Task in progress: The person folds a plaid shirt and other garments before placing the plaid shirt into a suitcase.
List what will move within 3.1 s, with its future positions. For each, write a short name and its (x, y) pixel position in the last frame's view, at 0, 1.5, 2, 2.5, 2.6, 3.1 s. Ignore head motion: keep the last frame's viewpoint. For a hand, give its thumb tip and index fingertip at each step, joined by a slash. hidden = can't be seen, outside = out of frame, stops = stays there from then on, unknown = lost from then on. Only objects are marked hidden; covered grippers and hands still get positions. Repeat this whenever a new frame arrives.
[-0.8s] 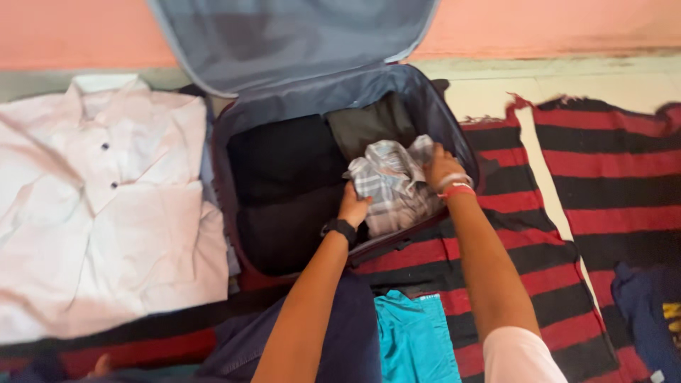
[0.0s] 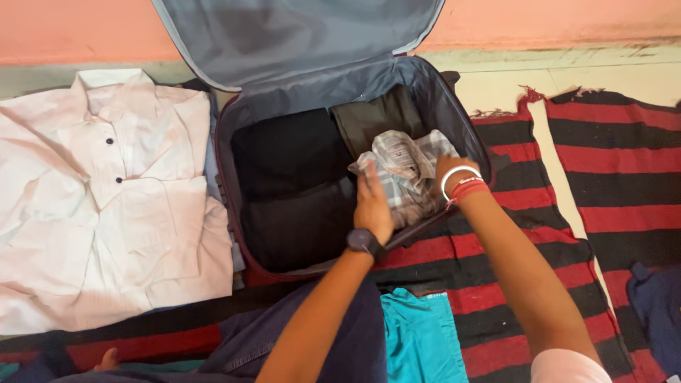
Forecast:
plaid shirt: (408, 177) (382, 183) stops
left hand: (380, 196)/(373, 163) outside outside (86, 295)/(72, 289) (80, 295)/(68, 288) outside
right hand: (439, 181)/(445, 151) (307, 251)/(316, 242) (195, 347)/(216, 344) (192, 352)/(210, 349) (195, 350)/(212, 346) (186, 355)/(203, 351)

